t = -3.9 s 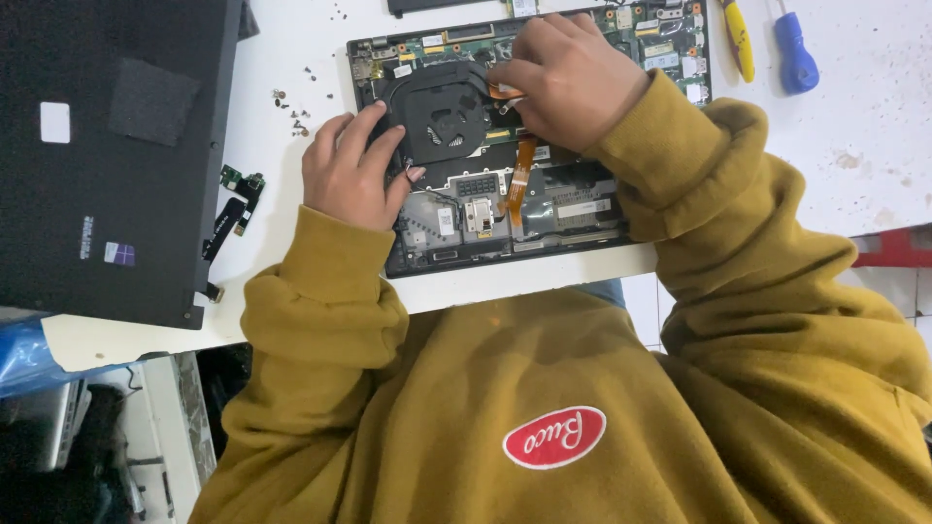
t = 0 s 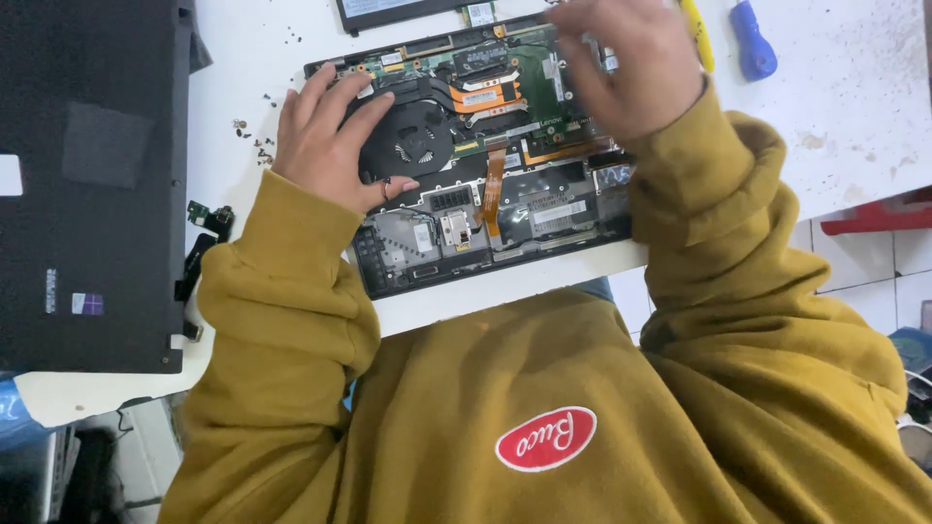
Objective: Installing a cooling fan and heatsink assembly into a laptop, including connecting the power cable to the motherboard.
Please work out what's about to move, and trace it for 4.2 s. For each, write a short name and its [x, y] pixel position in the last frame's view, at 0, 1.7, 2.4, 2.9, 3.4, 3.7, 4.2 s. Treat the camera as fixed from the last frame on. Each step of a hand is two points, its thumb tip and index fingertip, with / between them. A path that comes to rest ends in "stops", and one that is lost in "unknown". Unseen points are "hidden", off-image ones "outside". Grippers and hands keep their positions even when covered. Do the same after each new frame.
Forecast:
black cooling fan with copper heatsink: [434, 124] hidden [567, 8] [542, 57] [491, 88] [474, 67] [459, 28]
left hand: [411, 185]/[387, 99] [384, 141]/[315, 42] [350, 115]/[333, 68] [367, 126]/[359, 81] [379, 131]/[381, 105] [358, 116]/[365, 96] [339, 110]/[351, 83]

